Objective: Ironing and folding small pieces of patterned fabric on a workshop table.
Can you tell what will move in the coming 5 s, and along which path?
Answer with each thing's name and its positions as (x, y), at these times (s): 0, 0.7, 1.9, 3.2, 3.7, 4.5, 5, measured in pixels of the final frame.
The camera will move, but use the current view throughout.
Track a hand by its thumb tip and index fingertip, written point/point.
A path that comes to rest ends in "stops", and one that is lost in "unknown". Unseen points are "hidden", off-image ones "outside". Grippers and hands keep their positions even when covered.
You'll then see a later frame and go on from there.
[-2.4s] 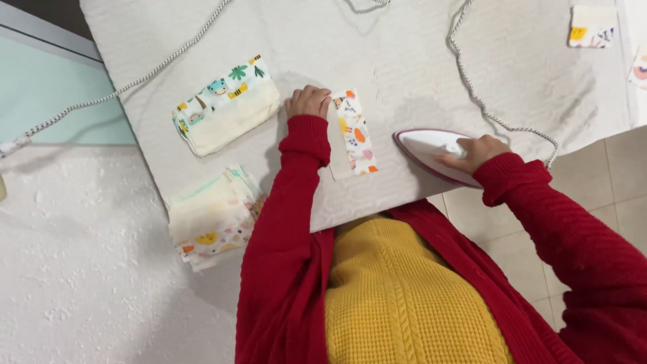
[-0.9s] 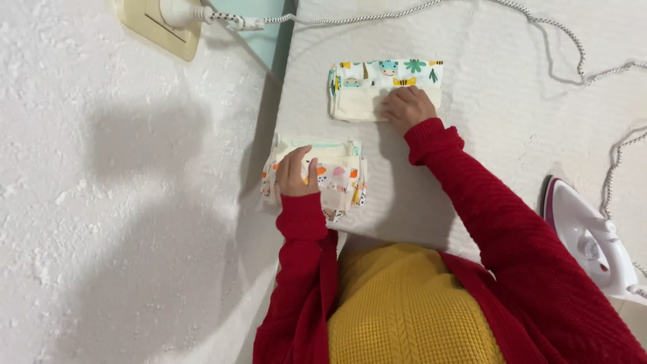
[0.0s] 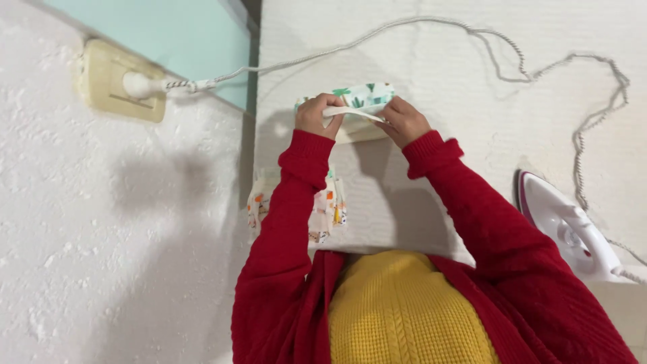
white and magenta corded iron: (566, 229) (566, 229) (499, 161) (499, 188) (522, 115) (537, 104) (537, 104)
cream fabric piece with green jungle print: (356, 109) (455, 188) (466, 183) stops
left hand: (343, 111)/(338, 103) (481, 146)/(480, 135) (405, 166)/(402, 149) (405, 165)/(401, 149) (432, 150)/(429, 134) (445, 143)/(446, 140) (447, 149)/(455, 146)
right hand: (377, 123)/(380, 113) (486, 228)/(497, 218) (480, 162)/(494, 156) (472, 194)/(491, 189) (497, 116)/(523, 110) (465, 145)/(469, 133) (480, 150)/(481, 144)

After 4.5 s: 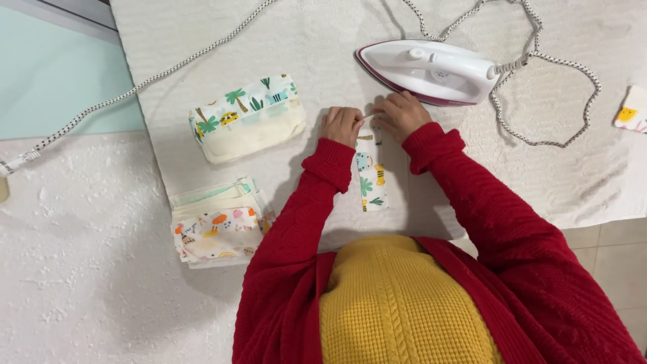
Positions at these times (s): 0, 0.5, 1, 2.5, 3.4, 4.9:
white and magenta corded iron: (429, 72) (429, 72) (429, 72) (429, 72) (429, 72) (407, 113)
left hand: (361, 121)/(359, 119) (361, 129)/(367, 125) (365, 135)/(373, 127) (359, 150)/(378, 131) (384, 152)/(376, 123) (338, 151)/(325, 133)
right hand: (379, 120)/(379, 108) (391, 126)/(389, 119) (395, 132)/(382, 121) (397, 140)/(385, 124) (432, 97)/(426, 82) (393, 131)/(415, 106)

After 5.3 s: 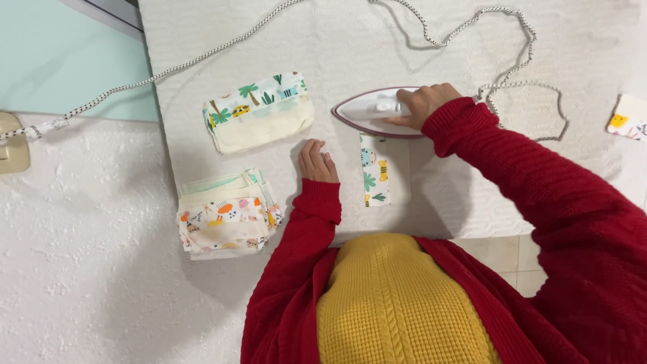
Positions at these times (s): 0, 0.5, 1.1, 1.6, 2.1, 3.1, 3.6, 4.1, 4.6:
white and magenta corded iron: (398, 112) (439, 117) (414, 107) (388, 108) (404, 113) (410, 109) (407, 111) (405, 110) (397, 104)
left hand: (325, 155)/(321, 142) (324, 154)/(322, 142) (326, 152)/(324, 138) (396, 118)/(402, 94) (438, 76)/(436, 80) (440, 67)/(440, 69) (436, 69)/(435, 71) stops
right hand: (384, 123)/(408, 103) (427, 124)/(453, 108) (395, 119)/(415, 96) (377, 119)/(395, 98) (407, 89)/(416, 75) (453, 153)/(468, 139) (442, 172)/(460, 159) (435, 175)/(456, 163) (399, 88)/(423, 78)

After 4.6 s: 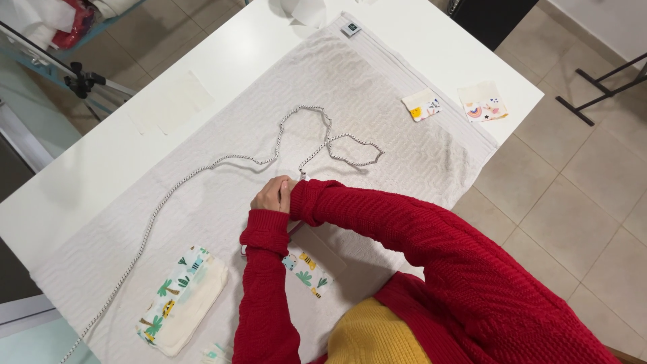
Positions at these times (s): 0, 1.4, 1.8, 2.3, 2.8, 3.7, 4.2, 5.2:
white and magenta corded iron: (288, 215) (291, 234) (319, 238) (305, 231) (289, 237) (296, 239) (316, 229) (339, 214)
left hand: (282, 181)/(286, 180) (288, 309)/(295, 318) (288, 309)/(295, 320) (291, 311)/(296, 321) (287, 312)/(292, 319) (295, 313)/(299, 319) (293, 307)/(298, 316) (348, 312)/(341, 303)
right hand: (287, 204)/(297, 186) (293, 244)/(295, 219) (331, 249)/(334, 226) (310, 245)/(320, 218) (285, 255)/(291, 229) (292, 259)/(303, 233) (308, 241)/(328, 219) (359, 298)/(352, 292)

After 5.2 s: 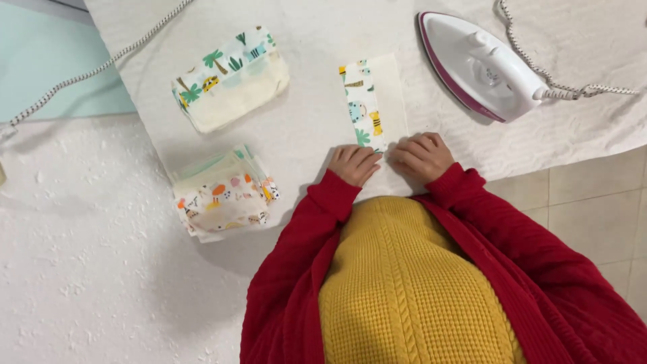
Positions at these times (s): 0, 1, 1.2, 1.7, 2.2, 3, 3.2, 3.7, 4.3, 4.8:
white and magenta corded iron: (480, 68) (480, 68) (480, 68) (480, 68) (480, 68) (480, 68) (480, 68) (480, 68) (466, 66) (464, 134)
cream fabric piece with green jungle print: (373, 105) (369, 100) (370, 100) (369, 102) (371, 102) (369, 98) (369, 95) (367, 95) stops
left hand: (377, 166)/(377, 155) (370, 155)/(373, 147) (369, 154)/(372, 148) (371, 157)/(371, 152) (375, 153)/(371, 148) (380, 170)/(381, 150) (380, 167)/(381, 146) (385, 163)/(384, 140) (383, 161)/(383, 139) (382, 159)/(381, 136)
right hand: (397, 161)/(396, 153) (390, 150)/(391, 146) (392, 149)/(393, 146) (395, 151)/(394, 147) (389, 149)/(388, 144) (387, 143)/(391, 135) (400, 141)/(400, 132) (402, 135)/(405, 128) (449, 65)/(480, 48) (447, 152)/(474, 133)

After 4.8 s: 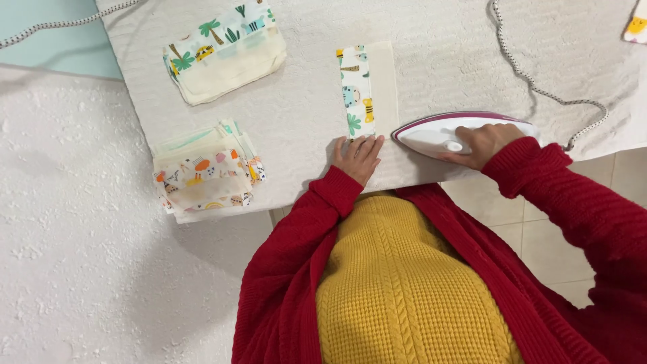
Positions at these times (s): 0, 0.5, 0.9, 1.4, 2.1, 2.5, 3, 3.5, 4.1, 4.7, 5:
white and magenta corded iron: (463, 140) (441, 139) (419, 137) (409, 129) (421, 124) (420, 126) (420, 126) (420, 126) (418, 126) (406, 141) (421, 150)
cream fabric piece with green jungle print: (368, 92) (373, 91) (387, 76) stops
left hand: (377, 160)/(379, 137) (362, 161)/(364, 145) (327, 153)/(329, 140) (311, 133)/(313, 128) (323, 126)/(324, 122) (323, 128)/(323, 124) (322, 127)/(323, 124) (323, 127)/(322, 124) (320, 127)/(321, 123) (306, 148)/(308, 141) (294, 153)/(295, 149)
right hand: (442, 158)/(467, 143) (423, 158)/(442, 139) (397, 157)/(417, 140) (384, 148)/(403, 126) (392, 145)/(416, 128) (392, 147)/(417, 131) (393, 147)/(418, 130) (394, 147)/(419, 132) (390, 147)/(416, 132) (382, 155)/(401, 137) (400, 157)/(433, 152)

